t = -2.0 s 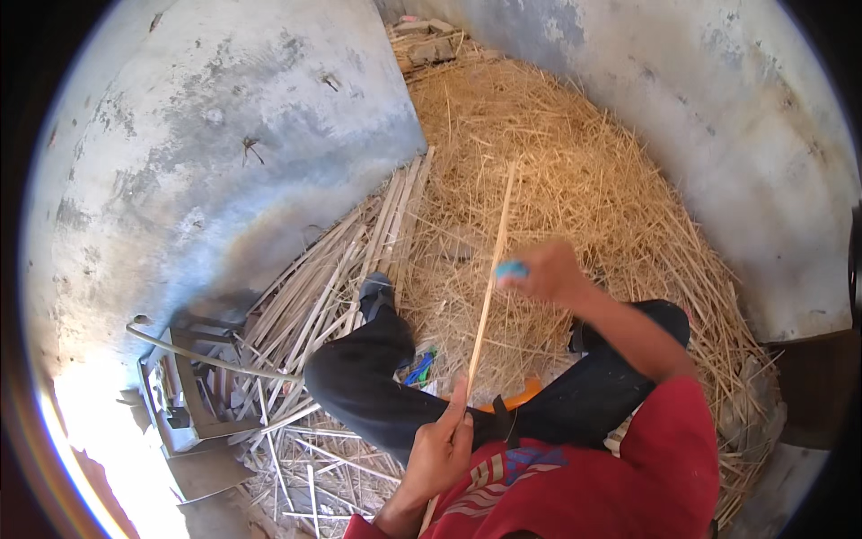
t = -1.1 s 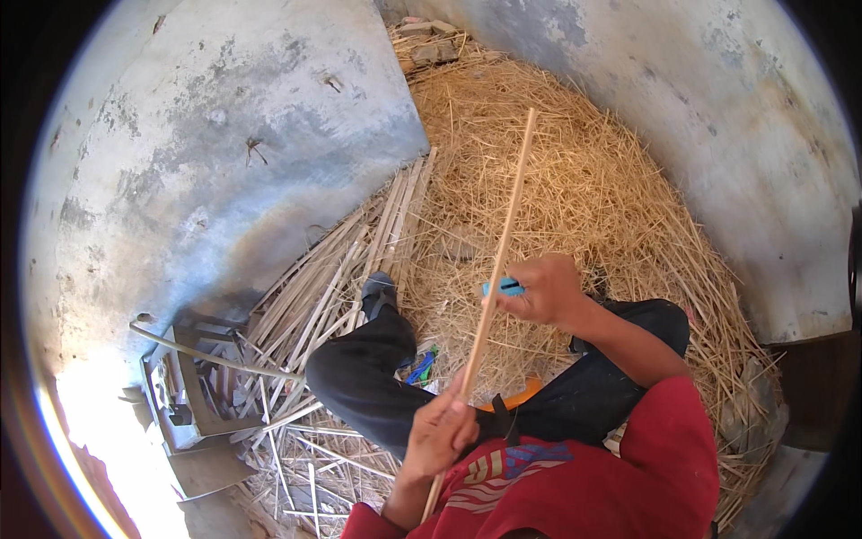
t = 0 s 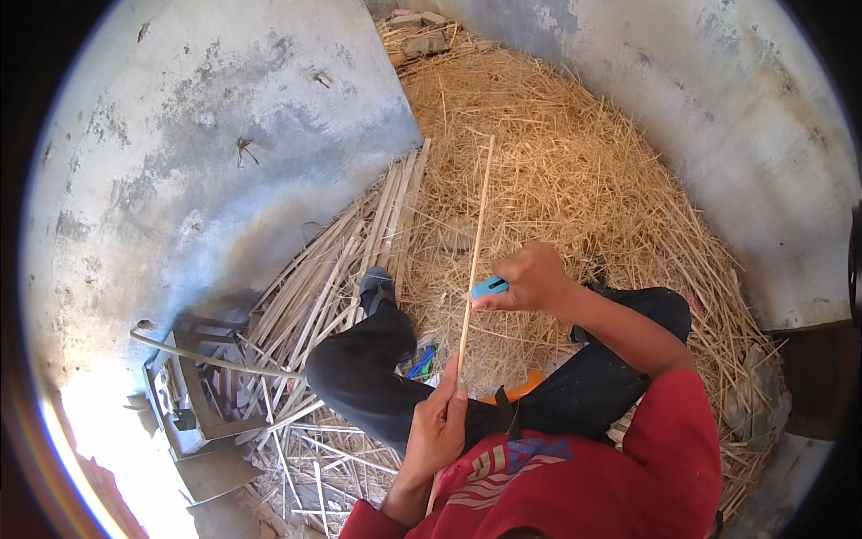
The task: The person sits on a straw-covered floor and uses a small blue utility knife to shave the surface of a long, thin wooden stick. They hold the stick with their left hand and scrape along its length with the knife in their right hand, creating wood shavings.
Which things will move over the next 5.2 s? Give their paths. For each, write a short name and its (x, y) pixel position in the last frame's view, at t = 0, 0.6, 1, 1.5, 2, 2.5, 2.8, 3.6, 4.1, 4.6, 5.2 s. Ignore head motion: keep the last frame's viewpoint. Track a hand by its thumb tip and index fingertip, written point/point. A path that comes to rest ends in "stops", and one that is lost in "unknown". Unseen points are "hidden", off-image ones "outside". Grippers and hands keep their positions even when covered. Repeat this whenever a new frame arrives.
long thin wooden stick: (465, 331) (477, 349) (457, 331) (463, 333) (481, 348) (450, 331) (468, 310) (474, 334) (514, 360) (459, 327) (512, 351)
blue utility knife: (494, 286) (526, 208) (504, 279) (493, 288) (526, 215) (524, 227) (499, 281) (505, 260) (594, 144) (494, 270) (587, 161)
left hand: (461, 395)/(452, 365) (465, 417)/(461, 382) (438, 407)/(444, 373) (456, 403)/(452, 369) (468, 422)/(465, 385) (433, 396)/(446, 366) (452, 380)/(465, 351) (464, 403)/(464, 369) (479, 443)/(492, 410) (443, 385)/(461, 358) (471, 426)/(496, 407)
right hand: (476, 312)/(517, 286) (505, 220)/(538, 219) (486, 297)/(514, 280) (473, 316)/(501, 289) (502, 223)/(535, 230) (505, 234)/(533, 237) (483, 297)/(517, 272) (487, 270)/(518, 260) (578, 140)/(593, 176) (473, 301)/(512, 274) (566, 146)/(580, 176)

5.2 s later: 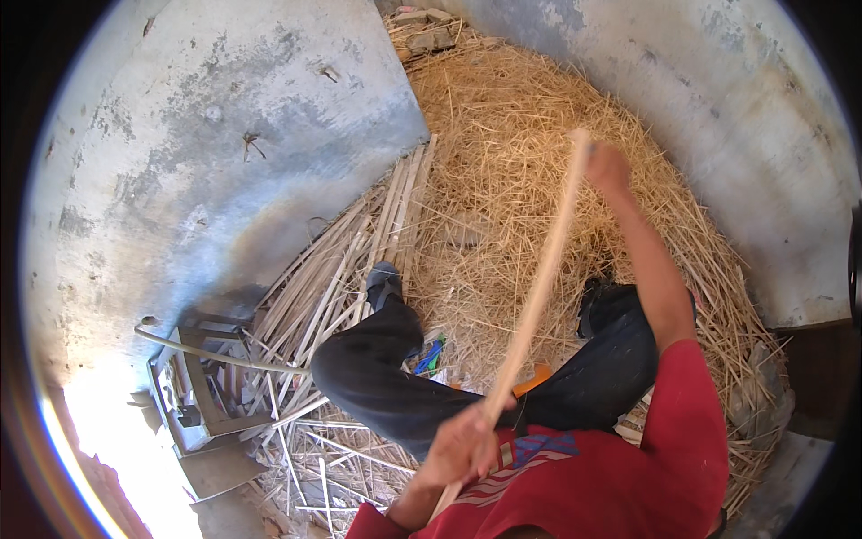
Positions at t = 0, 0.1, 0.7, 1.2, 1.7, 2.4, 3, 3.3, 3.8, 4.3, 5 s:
long thin wooden stick: (523, 340) (514, 337) (472, 316) (480, 324) (500, 331) (481, 316) (499, 329) (490, 316) (485, 309) (490, 308) (504, 318)
blue utility knife: (594, 152) (614, 132) (503, 297) (524, 257) (610, 128) (514, 285) (551, 186) (596, 156) (518, 276) (522, 276) (560, 171)
left hand: (482, 416)/(507, 397) (473, 421)/(494, 402) (456, 386)/(480, 371) (462, 390)/(482, 375) (474, 411)/(491, 395) (469, 379)/(478, 363) (484, 395)/(491, 379) (472, 393)/(485, 375) (464, 380)/(469, 342) (469, 380)/(476, 344) (475, 401)/(483, 363)
right hand: (573, 138)/(587, 167) (602, 124)/(609, 161) (488, 316)/(524, 286) (506, 272)/(537, 253) (593, 124)/(612, 160) (498, 308)/(532, 280) (533, 190)/(561, 200) (589, 148)/(598, 184) (501, 303)/(535, 274) (508, 300)/(541, 271) (543, 184)/(573, 180)

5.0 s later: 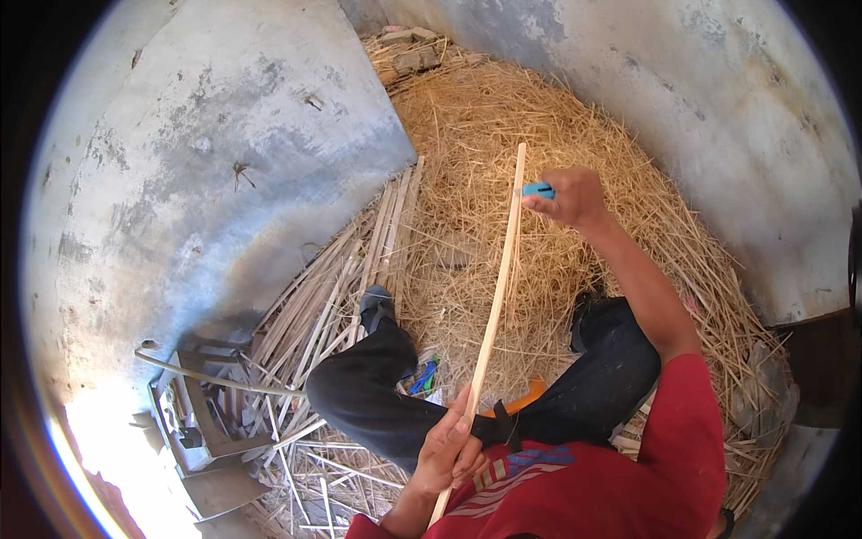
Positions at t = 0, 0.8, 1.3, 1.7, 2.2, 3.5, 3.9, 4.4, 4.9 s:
long thin wooden stick: (488, 342) (460, 331) (469, 330) (480, 336) (484, 345) (474, 348) (478, 351) (476, 330) (467, 339)
blue utility knife: (541, 191) (511, 262) (499, 303) (529, 206) (547, 164) (517, 242) (587, 157) (517, 255) (502, 280)
left hand: (461, 423)/(469, 386) (442, 420)/(440, 382) (452, 410)/(452, 372) (456, 417)/(456, 380) (462, 428)/(463, 392) (463, 427)/(455, 386) (461, 440)/(454, 399) (457, 417)/(457, 375) (453, 421)/(450, 381)
right hand: (524, 207)/(556, 199) (487, 285)/(527, 272) (481, 326)/(520, 301) (505, 224)/(539, 224) (533, 176)/(562, 180) (503, 265)/(536, 239) (568, 146)/(590, 176) (498, 287)/(531, 269) (485, 304)/(523, 279)

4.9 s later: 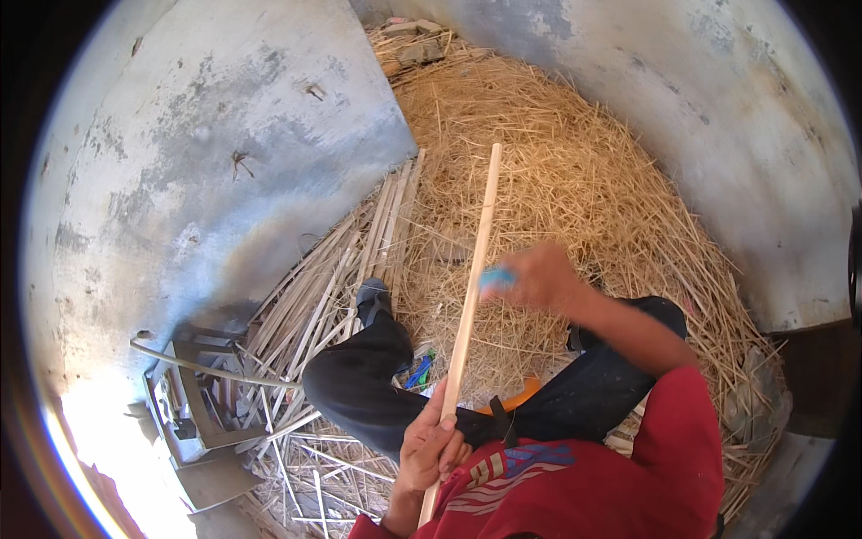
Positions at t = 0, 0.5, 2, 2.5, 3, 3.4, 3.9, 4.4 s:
long thin wooden stick: (463, 337) (470, 348) (463, 345) (464, 344) (512, 360) (456, 342) (484, 346) (462, 345)
blue utility knife: (500, 278) (518, 244) (501, 277) (499, 295) (607, 151) (495, 286) (543, 193) (500, 283)
left hand: (447, 420)/(445, 379) (456, 434)/(452, 393) (455, 421)/(444, 380) (455, 426)/(445, 384) (473, 451)/(467, 411) (452, 418)/(441, 382) (466, 424)/(460, 385) (451, 425)/(447, 385)
right hand: (482, 302)/(521, 277) (500, 259)/(533, 251) (484, 289)/(523, 270) (486, 312)/(521, 284) (585, 144)/(602, 178) (478, 313)/(520, 289) (517, 211)/(554, 222) (488, 294)/(521, 277)

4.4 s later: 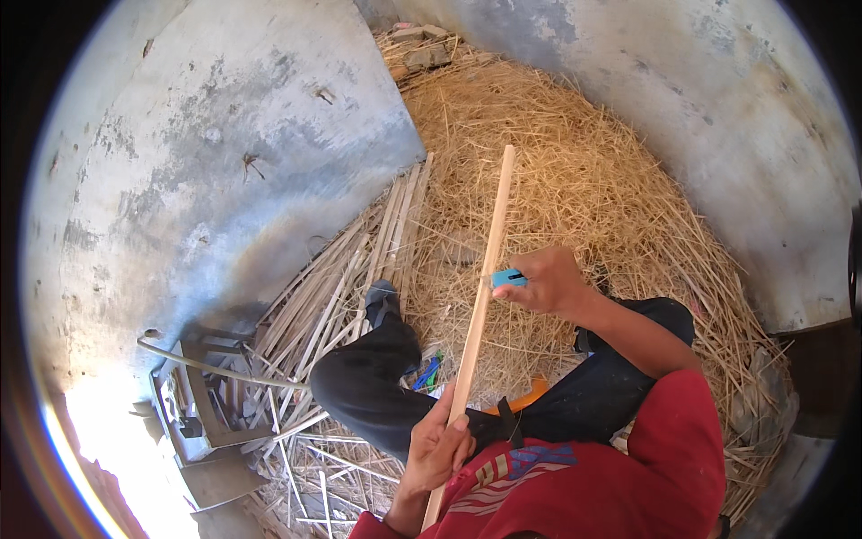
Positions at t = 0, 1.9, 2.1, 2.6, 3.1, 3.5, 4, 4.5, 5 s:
long thin wooden stick: (473, 340) (482, 340) (474, 338) (503, 350) (434, 330) (408, 293) (440, 264) (440, 284) (405, 308)
blue utility knife: (510, 279) (527, 228) (505, 289) (574, 153) (556, 216) (532, 278) (517, 327) (508, 347) (507, 349)
left hand: (462, 418)/(458, 379) (460, 405)/(473, 374) (458, 409)/(470, 376) (480, 435)/(482, 398) (432, 407)/(424, 374) (424, 348)/(425, 337) (483, 287)/(465, 265) (484, 303)/(467, 278) (443, 328)/(424, 314)
right hand: (499, 289)/(531, 274) (499, 263)/(525, 256) (499, 285)/(519, 262) (581, 145)/(599, 175) (565, 174)/(561, 235) (536, 226)/(549, 301) (505, 285)/(540, 342) (491, 311)/(532, 359) (497, 311)/(532, 366)

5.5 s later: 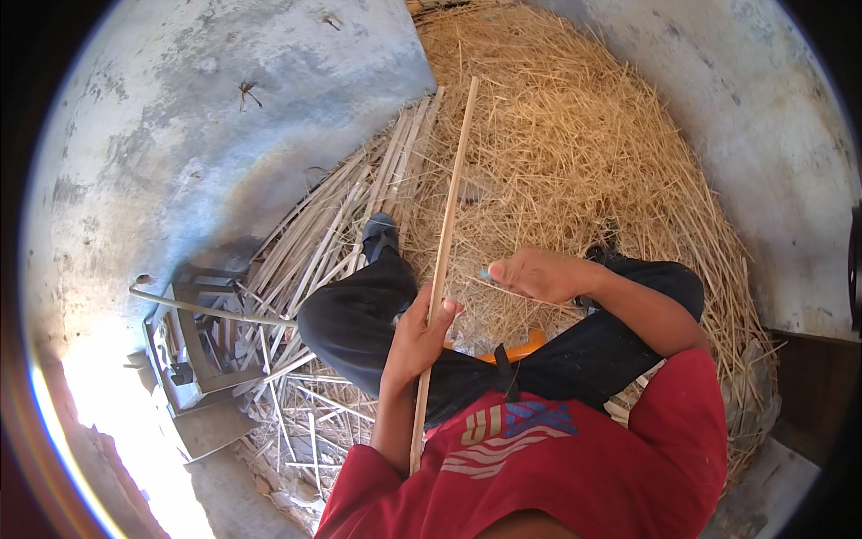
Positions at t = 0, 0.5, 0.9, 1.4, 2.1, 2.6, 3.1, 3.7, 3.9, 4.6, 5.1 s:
long thin wooden stick: (440, 272) (468, 266) (498, 280) (480, 289) (481, 290) (511, 296) (484, 270) (488, 278) (492, 286) (487, 282) (484, 260)
blue utility knife: (492, 275) (498, 249) (550, 153) (517, 200) (516, 220) (588, 122) (517, 249) (534, 183) (542, 166) (548, 167) (565, 182)
left hand: (451, 297)/(448, 281) (458, 312)/(481, 303) (479, 335)/(500, 328) (470, 346)/(479, 332) (469, 365)/(474, 345) (490, 380)/(497, 360) (460, 342)/(485, 353) (464, 353)/(491, 363) (471, 363)/(493, 370) (468, 366)/(485, 372) (459, 348)/(483, 348)
right hand: (498, 262)/(529, 294) (486, 269)/(519, 247) (519, 183)/(546, 186) (503, 217)/(537, 212) (513, 214)/(533, 199) (586, 116)/(604, 138) (505, 267)/(538, 239) (515, 197)/(544, 195) (521, 191)/(536, 182) (530, 193)/(553, 175) (555, 187)/(564, 190)

